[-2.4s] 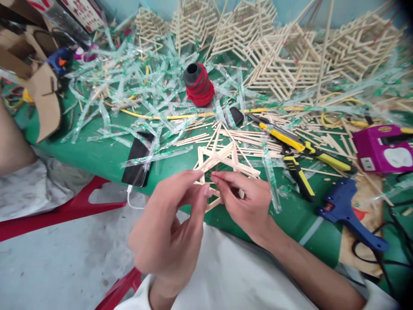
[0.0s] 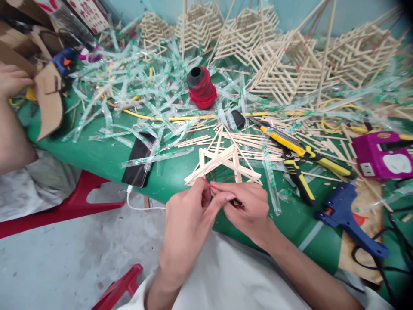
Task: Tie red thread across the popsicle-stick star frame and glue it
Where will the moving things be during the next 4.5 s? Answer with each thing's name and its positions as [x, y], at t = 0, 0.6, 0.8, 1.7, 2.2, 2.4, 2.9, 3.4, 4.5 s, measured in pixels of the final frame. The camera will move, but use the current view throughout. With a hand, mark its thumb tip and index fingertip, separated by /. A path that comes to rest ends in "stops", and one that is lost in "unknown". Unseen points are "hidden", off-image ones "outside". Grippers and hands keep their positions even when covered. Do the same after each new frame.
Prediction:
left hand: [219, 189]/[206, 205] [206, 186]/[208, 199] [204, 189]/[208, 196] [206, 186]/[202, 205] [199, 195]/[206, 197] [214, 198]/[204, 201] [204, 187]/[201, 207] [199, 191]/[208, 199] [184, 193]/[183, 189]

